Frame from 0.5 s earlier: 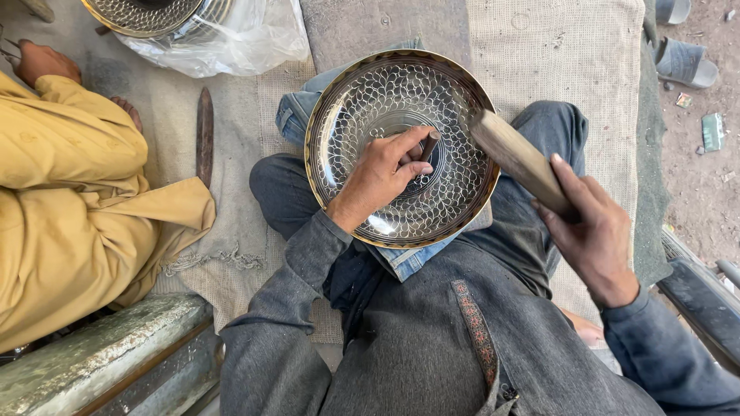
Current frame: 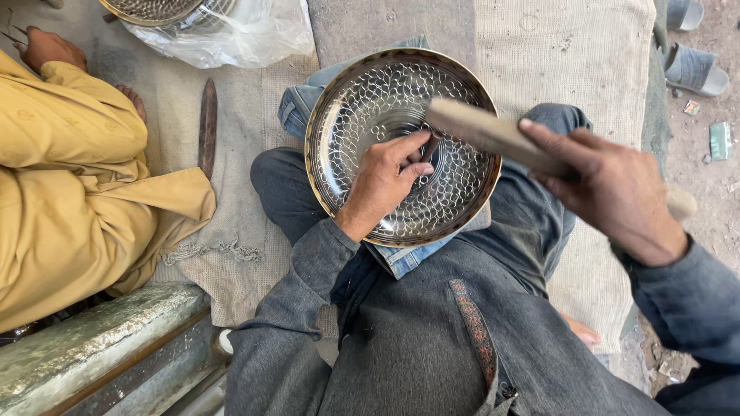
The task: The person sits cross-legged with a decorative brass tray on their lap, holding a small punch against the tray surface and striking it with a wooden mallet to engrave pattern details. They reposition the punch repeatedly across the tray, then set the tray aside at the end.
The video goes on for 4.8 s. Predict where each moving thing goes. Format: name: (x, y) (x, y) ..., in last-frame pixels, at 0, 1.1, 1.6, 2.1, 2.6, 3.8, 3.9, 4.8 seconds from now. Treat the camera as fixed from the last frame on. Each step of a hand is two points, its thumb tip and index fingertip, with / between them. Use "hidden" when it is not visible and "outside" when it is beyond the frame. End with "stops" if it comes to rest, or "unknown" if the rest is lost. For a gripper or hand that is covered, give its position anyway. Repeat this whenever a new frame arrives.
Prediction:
small metal punch: (429, 150) (392, 165) (387, 173) (390, 178) (421, 140) (449, 165) (450, 171) (453, 190)
wooden mallet stick: (549, 156) (543, 115) (499, 124) (551, 126) (539, 113) (576, 226) (575, 223) (536, 236)
left hand: (435, 169)/(437, 132) (408, 171)/(391, 149) (405, 175)/(392, 177) (411, 175)/(392, 177) (433, 158)/(423, 128) (451, 182)/(460, 152) (452, 187)/(461, 160) (444, 206)/(467, 183)
right hand: (536, 180)/(534, 120) (502, 153)/(458, 100) (477, 156)/(431, 121) (503, 149)/(439, 128) (543, 160)/(540, 75) (545, 244)/(584, 199) (545, 242)/(583, 198) (512, 254)/(547, 212)

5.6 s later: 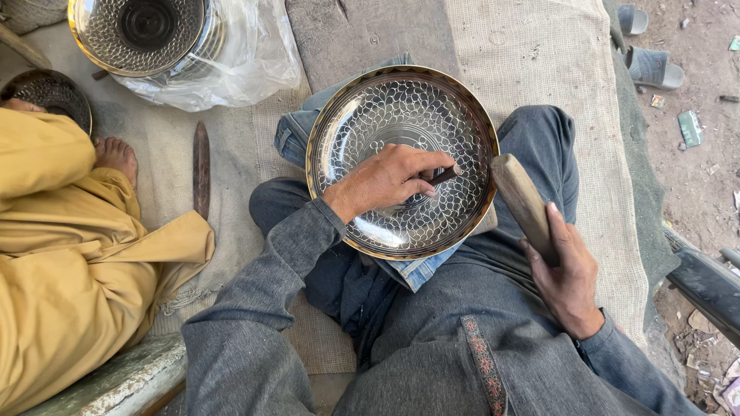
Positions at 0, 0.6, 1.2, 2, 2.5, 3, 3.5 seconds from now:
round engraved brass-rimmed tray: (402, 163) (402, 163) (402, 163) (402, 163) outside outside outside
small metal punch: (443, 177) (445, 164) (409, 105) (305, 13) outside outside outside
wooden mallet stick: (535, 222) (560, 196) (563, 59) outside outside outside outside
left hand: (435, 194)/(455, 168) (439, 183)/(459, 151) (419, 124)/(412, 84) (334, 12)/(307, 12) outside outside outside
right hand: (523, 246)/(553, 204) (529, 226)/(564, 166) (534, 99)/(515, 26) outside outside outside outside

